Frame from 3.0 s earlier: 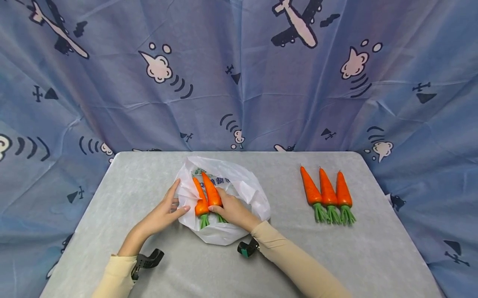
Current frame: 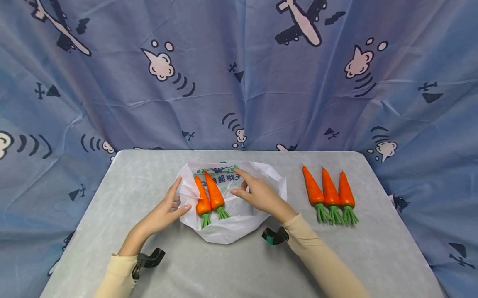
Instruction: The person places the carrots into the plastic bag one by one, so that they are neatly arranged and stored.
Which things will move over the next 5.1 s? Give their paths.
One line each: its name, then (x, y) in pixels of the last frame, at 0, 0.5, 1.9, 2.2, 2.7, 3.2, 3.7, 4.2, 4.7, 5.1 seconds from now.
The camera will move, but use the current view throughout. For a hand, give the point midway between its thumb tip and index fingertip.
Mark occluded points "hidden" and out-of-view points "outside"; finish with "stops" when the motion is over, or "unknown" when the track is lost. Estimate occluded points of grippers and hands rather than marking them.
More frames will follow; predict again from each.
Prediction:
orange toy carrot: (314, 190) (314, 190) (314, 190) (309, 188) (302, 189) (302, 189) (302, 189) (302, 189) stops
right hand: (241, 180) (255, 169) (320, 175) (318, 181) (311, 188) (310, 189) (310, 190) (309, 190) (309, 189) (310, 186)

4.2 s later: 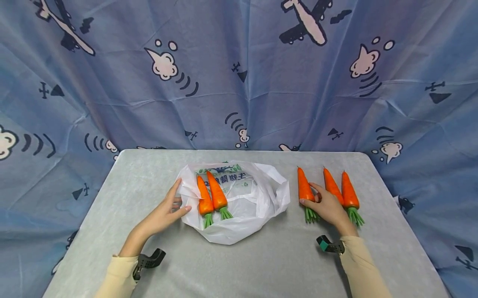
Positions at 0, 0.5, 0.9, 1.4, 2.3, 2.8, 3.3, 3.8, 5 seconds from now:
orange toy carrot: (305, 190) (306, 189) (306, 186) (307, 184) (296, 170) (283, 171) (268, 177) (251, 186) (236, 193)
right hand: (312, 191) (313, 190) (313, 187) (313, 184) (303, 174) (289, 175) (275, 182) (259, 191) (245, 197)

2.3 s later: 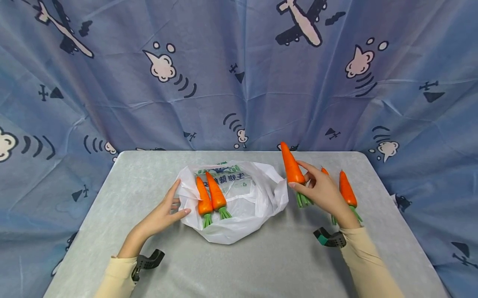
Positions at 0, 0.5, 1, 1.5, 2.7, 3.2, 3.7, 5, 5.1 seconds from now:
orange toy carrot: (293, 169) (280, 170) (266, 176) (249, 185) (234, 193) (233, 192) (232, 190) stops
right hand: (300, 173) (287, 174) (273, 181) (257, 191) (243, 196) (240, 195) (239, 190) stops

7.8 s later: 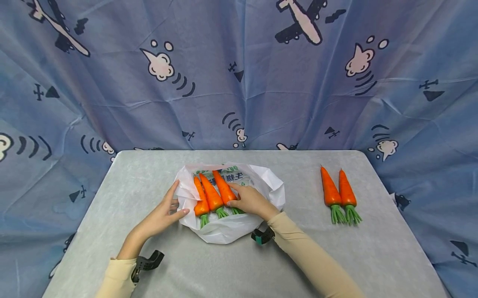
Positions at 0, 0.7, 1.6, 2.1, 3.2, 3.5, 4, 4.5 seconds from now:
right hand: (235, 193) (241, 189) (256, 176) (265, 169) (306, 161) (317, 164) (331, 169) (341, 176)

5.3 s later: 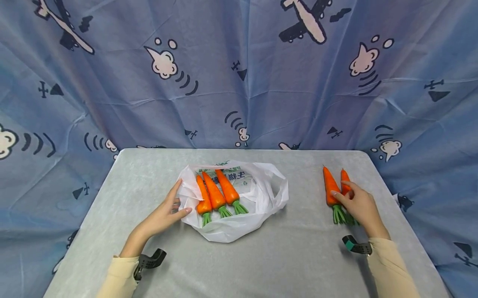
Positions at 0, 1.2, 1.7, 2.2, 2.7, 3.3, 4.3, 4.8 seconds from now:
orange toy carrot: (332, 190) (325, 189) (324, 188) (322, 186) (315, 180) (297, 181) (266, 199) (260, 200)
right hand: (344, 187) (330, 192) (329, 191) (329, 189) (322, 183) (303, 186) (273, 203) (266, 203)

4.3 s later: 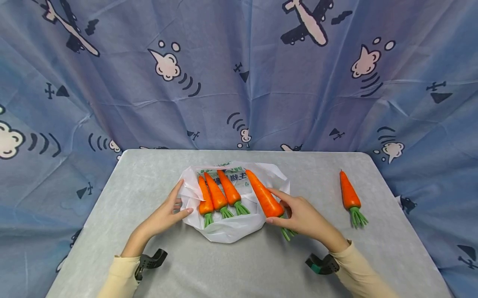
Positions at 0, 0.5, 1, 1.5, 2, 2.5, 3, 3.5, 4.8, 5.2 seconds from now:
orange toy carrot: (267, 199) (261, 200) (255, 195) (247, 190) stops
right hand: (274, 204) (268, 203) (261, 199) (252, 191) (249, 187) (247, 186) (249, 187) (250, 189) stops

